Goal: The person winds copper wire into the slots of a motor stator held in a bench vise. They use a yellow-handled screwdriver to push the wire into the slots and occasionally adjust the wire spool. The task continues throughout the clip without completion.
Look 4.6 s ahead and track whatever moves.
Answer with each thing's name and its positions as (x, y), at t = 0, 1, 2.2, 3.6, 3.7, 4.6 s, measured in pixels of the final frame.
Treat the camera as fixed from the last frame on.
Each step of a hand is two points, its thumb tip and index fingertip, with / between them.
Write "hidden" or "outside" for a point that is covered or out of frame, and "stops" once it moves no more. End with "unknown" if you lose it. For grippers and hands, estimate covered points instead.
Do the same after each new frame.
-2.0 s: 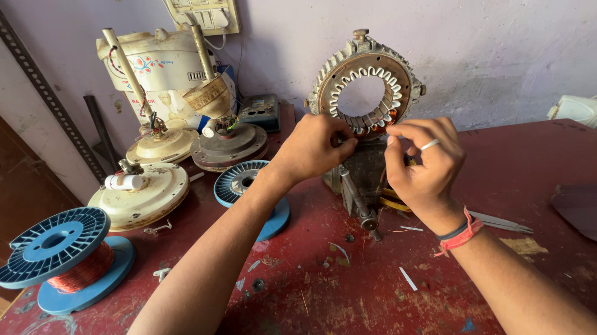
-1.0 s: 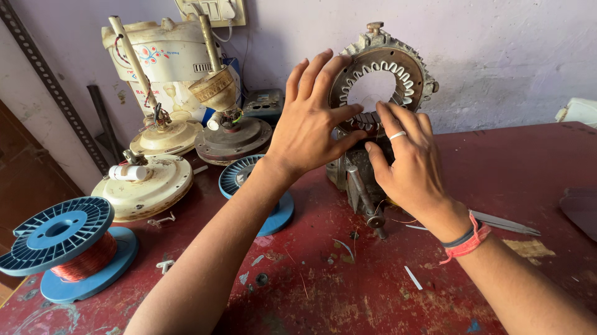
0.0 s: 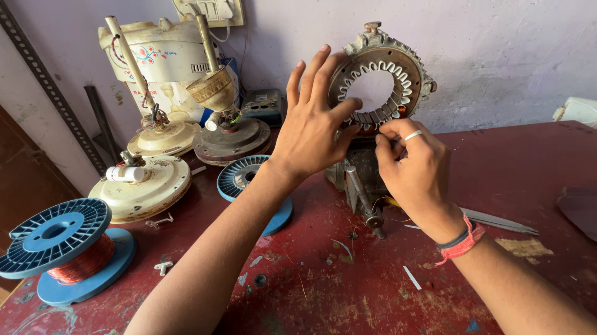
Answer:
thin copper wire strand: (369, 129) (358, 124) (360, 130) (357, 128) (356, 128) (362, 130)
left hand: (355, 129)/(355, 110) (334, 115)/(327, 90) (301, 76)/(352, 94) (306, 81)/(346, 93) (307, 80)/(349, 95) (354, 132)/(344, 95)
right hand: (380, 137)/(385, 130) (372, 141)/(371, 125) (348, 139)/(363, 107) (366, 144)/(364, 127) (364, 143)/(361, 127) (361, 144)/(359, 129)

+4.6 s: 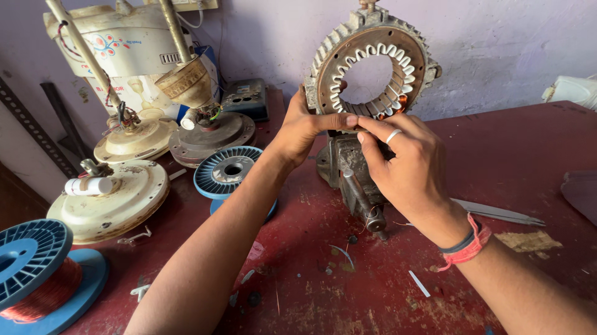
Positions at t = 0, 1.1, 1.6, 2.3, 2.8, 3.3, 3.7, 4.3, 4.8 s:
thin copper wire strand: (362, 119) (358, 121) (358, 120) (349, 118) (353, 121) (353, 121) (350, 119) stops
left hand: (352, 122)/(338, 80) (349, 119)/(353, 92) (347, 120)/(349, 95) (338, 119)/(345, 95) (349, 127)/(346, 99) (345, 114)/(347, 105) (337, 114)/(346, 97) (345, 121)/(344, 92) (324, 109)/(334, 92)
right hand: (363, 135)/(359, 119) (374, 130)/(355, 98) (370, 133)/(353, 105) (359, 130)/(358, 116) (363, 130)/(362, 123) (365, 133)/(365, 124) (359, 131)/(362, 119) (357, 130)/(359, 125) (357, 128)/(359, 123)

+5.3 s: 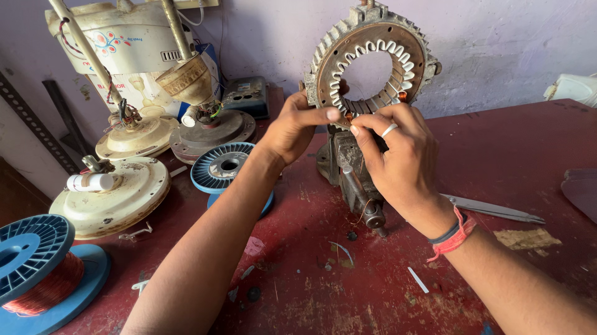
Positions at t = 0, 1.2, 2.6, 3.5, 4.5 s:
thin copper wire strand: (349, 118) (364, 122) (366, 126) (369, 123) (375, 126)
left hand: (336, 113)/(342, 92) (354, 119)/(351, 101) (352, 120)/(348, 97) (352, 118)/(358, 108) (358, 126)/(359, 107)
right hand: (356, 128)/(358, 122) (367, 131)/(372, 124) (375, 126)/(375, 112) (378, 121)/(383, 123) (392, 116)/(399, 122)

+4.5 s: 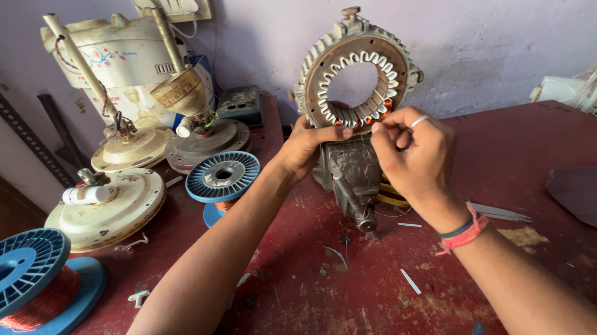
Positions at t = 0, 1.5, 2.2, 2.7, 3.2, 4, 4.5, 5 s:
thin copper wire strand: (363, 132) (356, 130) (361, 119) (384, 166) (388, 198) (366, 151) (352, 142) (352, 146)
left hand: (347, 133)/(348, 115) (350, 132)/(347, 109) (344, 124)/(330, 108) (368, 175)/(357, 150) (369, 208)/(359, 169) (346, 137)/(333, 119) (339, 131)/(335, 117) (338, 133)/(330, 115)
right hand: (379, 123)/(385, 129) (367, 136)/(368, 130) (416, 100)/(407, 102) (440, 92)/(402, 85) (472, 110)/(429, 111) outside/(493, 2) (368, 166)/(352, 160) (374, 215)/(380, 212)

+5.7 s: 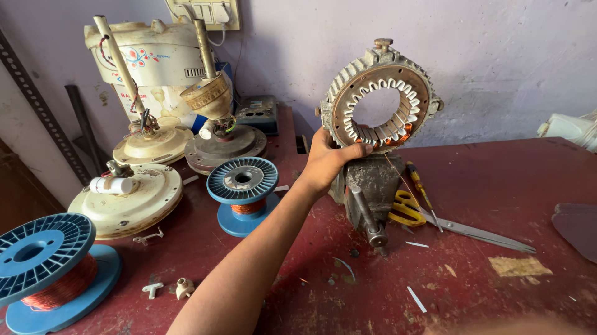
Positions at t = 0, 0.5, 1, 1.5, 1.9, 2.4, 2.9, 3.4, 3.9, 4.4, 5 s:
thin copper wire strand: (399, 175) (391, 159) (351, 249) (353, 267) (356, 238) (348, 213) (339, 266) (345, 256) (374, 198) (375, 195) (389, 178)
left hand: (366, 148)/(355, 124) (369, 149)/(362, 128) (371, 148)/(364, 128) (370, 149)/(364, 130) (370, 149)/(367, 129) (373, 151)/(360, 124) (315, 146)/(312, 130) (366, 183)/(391, 167) (377, 178)/(399, 162) (370, 187)/(390, 179) (383, 178)/(394, 173)
right hand: (387, 278)/(387, 269) (395, 165)/(396, 160) (324, 334)/outside (408, 268)/(410, 262) (375, 163)/(377, 157) (360, 238)/(363, 237) (362, 244)/(365, 242) (370, 248)/(372, 245) (392, 224)/(390, 219) (399, 215)/(399, 211) (409, 194)/(408, 189)

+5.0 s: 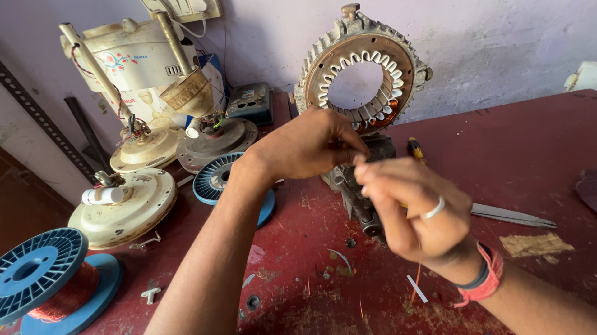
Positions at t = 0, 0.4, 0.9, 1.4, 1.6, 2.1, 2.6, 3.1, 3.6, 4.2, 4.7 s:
thin copper wire strand: (359, 163) (359, 130) (359, 124) (364, 123) (360, 123) (341, 115) (344, 123) (345, 124) (343, 124) (343, 124) (341, 130)
left hand: (359, 163)/(371, 155) (340, 152)/(330, 115) (335, 132)/(297, 105) (354, 121)/(328, 94) (348, 127)/(336, 89) (256, 85)/(330, 76) (265, 61)/(342, 70) (262, 59)/(341, 69) (279, 61)/(341, 75) (291, 96)/(329, 87) (333, 129)/(337, 90)
right hand: (376, 181)/(372, 176) (383, 142)/(380, 115) (380, 152)/(382, 106) (368, 157)/(374, 114) (357, 162)/(365, 128) (361, 155)/(379, 110) (337, 153)/(371, 98) (334, 146)/(373, 95) (343, 140)/(348, 126) (349, 143)/(347, 130) (352, 146)/(347, 132)

